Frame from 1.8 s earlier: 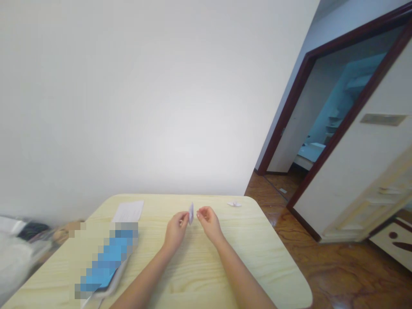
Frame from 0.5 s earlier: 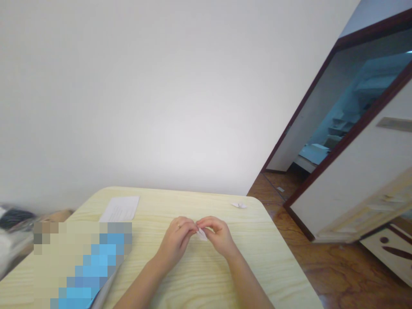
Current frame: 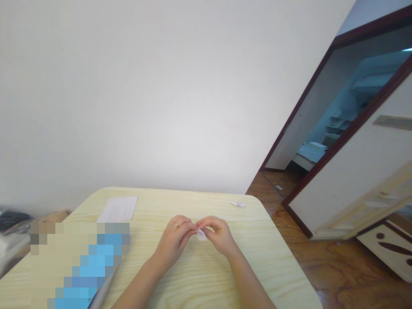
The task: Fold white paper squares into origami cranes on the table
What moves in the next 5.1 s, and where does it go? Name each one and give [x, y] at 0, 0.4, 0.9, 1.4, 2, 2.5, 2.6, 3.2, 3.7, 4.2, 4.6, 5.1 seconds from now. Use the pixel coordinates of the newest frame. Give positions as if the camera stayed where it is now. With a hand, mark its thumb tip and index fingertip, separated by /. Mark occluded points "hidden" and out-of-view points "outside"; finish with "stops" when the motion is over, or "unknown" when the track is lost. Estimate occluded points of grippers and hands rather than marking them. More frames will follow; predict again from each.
folded white origami paper: [201, 234] [200, 237] [197, 227] [194, 221] [195, 223] [195, 225] [195, 227] [194, 225] [195, 224] [196, 226] [194, 229] [193, 224]
left hand: [193, 231]/[197, 230] [195, 234]/[197, 236] [195, 230]/[197, 230] [195, 227]/[196, 226] [195, 228]/[197, 225] [196, 228]/[197, 229] [195, 228]/[196, 229] [196, 228]/[195, 230] [194, 227]/[190, 225] [193, 226]/[195, 227] [195, 230]/[193, 228] [193, 228]/[191, 219]
right hand: [200, 229]/[198, 230] [200, 233]/[199, 233] [199, 228]/[201, 228] [193, 233]/[196, 225] [198, 226]/[197, 223] [197, 227]/[198, 228] [195, 228]/[198, 230] [195, 228]/[199, 226] [196, 226]/[200, 223] [197, 229]/[200, 227] [196, 229]/[197, 228] [195, 227]/[197, 217]

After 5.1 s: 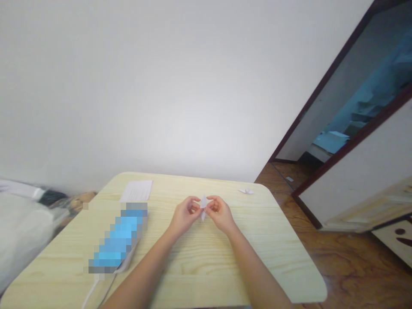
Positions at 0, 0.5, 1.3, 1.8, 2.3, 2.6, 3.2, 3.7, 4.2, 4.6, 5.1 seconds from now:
right hand: [205, 209]/[207, 200] [209, 206]/[205, 206] [208, 207]/[205, 204] [207, 208]/[205, 206] [206, 206]/[210, 203] [206, 206]/[211, 202] [206, 204]/[205, 209] [206, 205]/[203, 208] [206, 204]/[203, 209] [207, 203]/[206, 205] [203, 209]/[207, 204]

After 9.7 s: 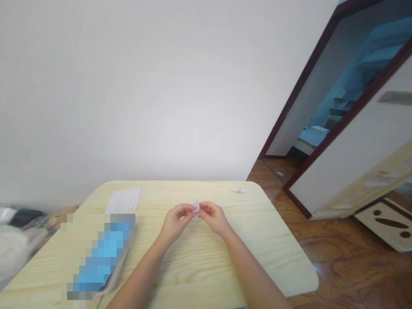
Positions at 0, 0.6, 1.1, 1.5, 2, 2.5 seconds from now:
right hand: [198, 212]/[198, 206] [198, 211]/[199, 211] [199, 208]/[196, 207] [200, 210]/[199, 199] [202, 210]/[200, 207] [199, 214]/[194, 216]

